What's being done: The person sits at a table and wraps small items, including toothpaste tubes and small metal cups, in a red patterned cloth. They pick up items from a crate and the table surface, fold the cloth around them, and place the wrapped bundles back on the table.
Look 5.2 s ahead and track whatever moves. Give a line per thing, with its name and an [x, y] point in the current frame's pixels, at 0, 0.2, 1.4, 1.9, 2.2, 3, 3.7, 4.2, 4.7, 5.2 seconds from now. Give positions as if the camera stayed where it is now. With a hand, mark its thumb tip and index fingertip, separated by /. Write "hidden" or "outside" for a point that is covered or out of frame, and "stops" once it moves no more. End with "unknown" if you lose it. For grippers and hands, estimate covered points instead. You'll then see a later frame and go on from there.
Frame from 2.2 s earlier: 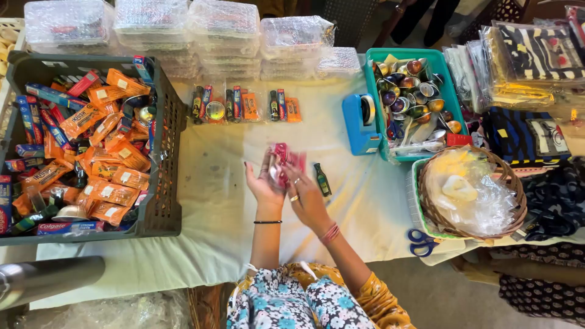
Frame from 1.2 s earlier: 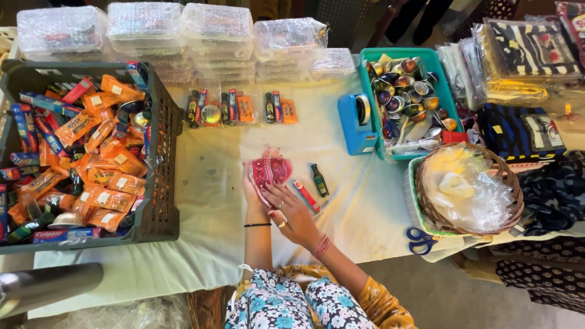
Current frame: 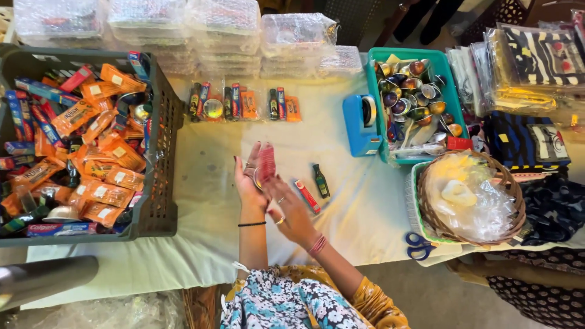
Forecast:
red patterned cloth: [265, 164] [262, 159] [297, 151] [294, 156] [294, 161] [293, 227] [302, 222] [337, 215] [362, 205] [362, 205]
small dark green bottle: [321, 181] [321, 181] [321, 181] [321, 181] [321, 181] [321, 181] [295, 172] [290, 175] stops
small red and blue toothpaste box: [307, 196] [307, 196] [307, 196] [307, 196] [307, 196] [307, 196] [290, 186] [285, 191] stops
small shiny metal cup: [257, 177] [262, 176] [299, 167] [291, 173] [287, 175] [293, 181] [279, 164] stops
left hand: [238, 156]/[263, 144] [255, 160]/[270, 147] [292, 161]/[298, 157] [284, 162]/[296, 159] [275, 161]/[287, 162] [291, 173]/[292, 167] [262, 173]/[266, 176] [253, 177]/[261, 173] stops
right hand: [268, 207]/[269, 181] [268, 196]/[263, 177] [309, 168]/[306, 152] [292, 178]/[292, 159] [288, 182]/[293, 167] [301, 231]/[298, 224] [292, 198]/[304, 178] [351, 197]/[352, 193] [436, 185]/[438, 182] [484, 204]/[515, 212]

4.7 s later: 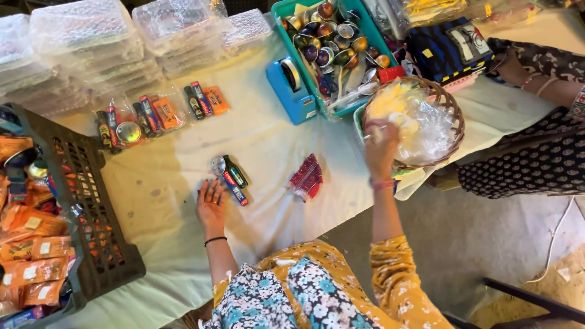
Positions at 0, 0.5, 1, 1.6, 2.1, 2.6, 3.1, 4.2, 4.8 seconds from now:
small clear plastic bag: hidden hidden [436, 129] [376, 113] [247, 161] [234, 161] [259, 193] [238, 187] [237, 176]
left hand: [198, 190]/[206, 181] [199, 188]/[206, 178] [198, 187]/[205, 178] [206, 162]/[211, 154] [236, 154]/[234, 161] [212, 166]/[209, 175] [233, 169]/[229, 159] [214, 159]/[225, 164] [223, 160]/[221, 163]
right hand: [370, 127]/[371, 123] [425, 124]/[454, 121] [443, 130]/[446, 126] [389, 125]/[393, 119] [258, 164]/[263, 145] [297, 138]/[298, 137] [257, 169]/[250, 163] [249, 172]/[249, 160] [240, 186]/[240, 175]

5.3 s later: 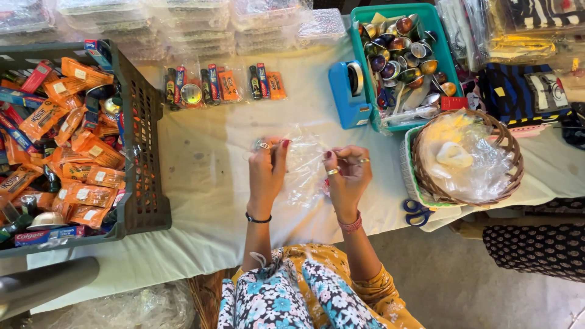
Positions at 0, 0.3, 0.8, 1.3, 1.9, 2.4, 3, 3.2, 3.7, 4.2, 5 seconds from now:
small clear plastic bag: [303, 166] [306, 173] [306, 163] [302, 164] [304, 164] [301, 177] [279, 151] [285, 151] [275, 168] [262, 146] [233, 151]
left hand: [285, 142]/[283, 145] [302, 158]/[293, 145] [304, 157]/[296, 155] [296, 159]/[291, 158] [299, 164]/[294, 164] [288, 154]/[297, 150] [259, 139]/[267, 138] [255, 143]/[257, 135] [250, 141]/[254, 143] [222, 141]/[226, 144] [234, 158]/[235, 159]
right hand: [329, 156]/[338, 154] [334, 158]/[344, 152] [324, 166]/[332, 162] [314, 169]/[316, 159] [319, 166]/[318, 162] [321, 147]/[329, 137] [302, 153]/[301, 152] [313, 148]/[312, 145] [300, 161]/[301, 164] [300, 154]/[296, 153] [275, 174]/[279, 159]

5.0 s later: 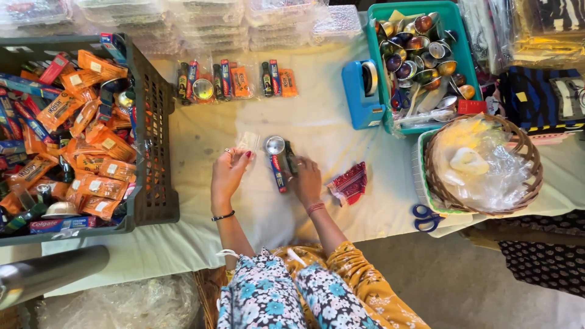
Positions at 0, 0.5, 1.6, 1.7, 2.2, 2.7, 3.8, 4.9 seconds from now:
small dark green bottle: [291, 159] [334, 139] [314, 151] [311, 153] [292, 159] [286, 191] [242, 154] [258, 159]
small red and blue toothpaste box: [277, 174] [277, 174] [277, 174] [277, 174] [277, 174] hidden [277, 173] [310, 154]
small clear plastic bag: [247, 146] [273, 149] [277, 162] [279, 166] [295, 184] [296, 188] [247, 156] [270, 165]
left hand: [247, 153]/[248, 154] [267, 155]/[263, 154] [286, 160]/[287, 159] [286, 159]/[289, 157] [298, 172]/[303, 165] [303, 170]/[299, 146] [256, 156]/[251, 148] [274, 169]/[268, 166]
right hand: [287, 171]/[292, 156] [327, 150]/[355, 122] [318, 152]/[329, 129] [315, 153]/[325, 131] [303, 155]/[308, 145] [299, 161]/[298, 157] [279, 189]/[282, 178] [325, 156]/[327, 140]

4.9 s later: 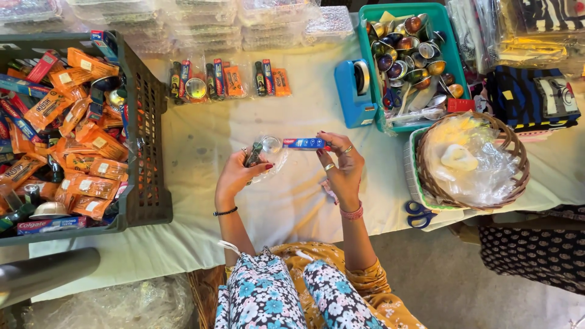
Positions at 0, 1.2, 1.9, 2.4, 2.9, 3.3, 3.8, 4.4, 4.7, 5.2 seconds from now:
small dark green bottle: [253, 155] [267, 167] [228, 158] [246, 152] [259, 157] [276, 160] [271, 166] [273, 167] [274, 166] [262, 157]
small red and blue toothpaste box: [304, 143] [279, 169] [240, 160] [256, 159] [272, 160] [284, 168] [282, 173] [283, 176] [283, 174] [275, 160]
small shiny metal cup: [270, 145] [270, 145] [270, 145] [274, 143] [329, 139] [314, 134] [308, 160] [302, 173] [300, 178] [292, 169]
small clear plastic bag: [265, 162] [283, 173] [241, 156] [253, 152] [271, 155] [282, 164] [290, 175] [290, 176] [289, 176] [280, 162]
left hand: [270, 166]/[264, 162] [284, 163]/[286, 155] [248, 154]/[245, 151] [261, 156]/[255, 153] [276, 158]/[274, 153] [293, 172]/[284, 164] [288, 174]/[285, 170] [288, 179]/[290, 167] [288, 175]/[288, 168] [278, 160]/[282, 149]
right hand: [320, 152]/[322, 135] [298, 153]/[291, 145] [310, 150]/[310, 140] [273, 160]/[273, 146] [328, 148]/[343, 136] [320, 140]/[325, 125] [319, 159]/[304, 147] [319, 165]/[308, 161] [320, 164]/[313, 165] [318, 144]/[329, 127]

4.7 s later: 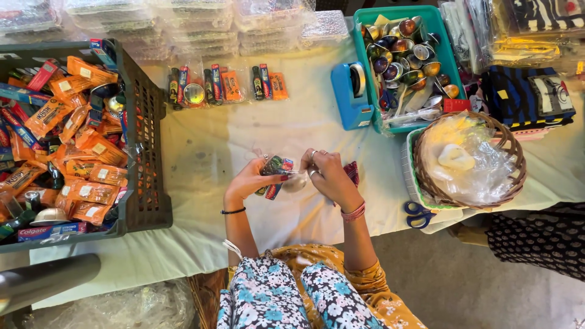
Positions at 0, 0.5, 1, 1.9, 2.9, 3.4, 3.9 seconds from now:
small dark green bottle: [270, 171] [258, 163] [263, 168] [264, 166] [260, 67] [265, 73] [261, 78]
small red and blue toothpaste box: [279, 178] [271, 165] [273, 165] [273, 164] [268, 66] [274, 71] [271, 76]
small shiny metal cup: [294, 182] [286, 174] [287, 166] [287, 171] [280, 74] [285, 79] [284, 83]
small clear plastic bag: [285, 180] [275, 167] [277, 162] [276, 164] [273, 67] [276, 72] [276, 77]
left hand: [284, 179]/[284, 172] [273, 165]/[278, 154] [264, 152]/[270, 145] [257, 154]/[263, 151] [251, 156]/[260, 152] stops
right hand: [315, 168]/[308, 169] [312, 148]/[323, 131] [296, 161]/[294, 159] [292, 168]/[286, 164] [290, 74]/[286, 71] [297, 80]/[295, 76] [298, 109]/[292, 107]

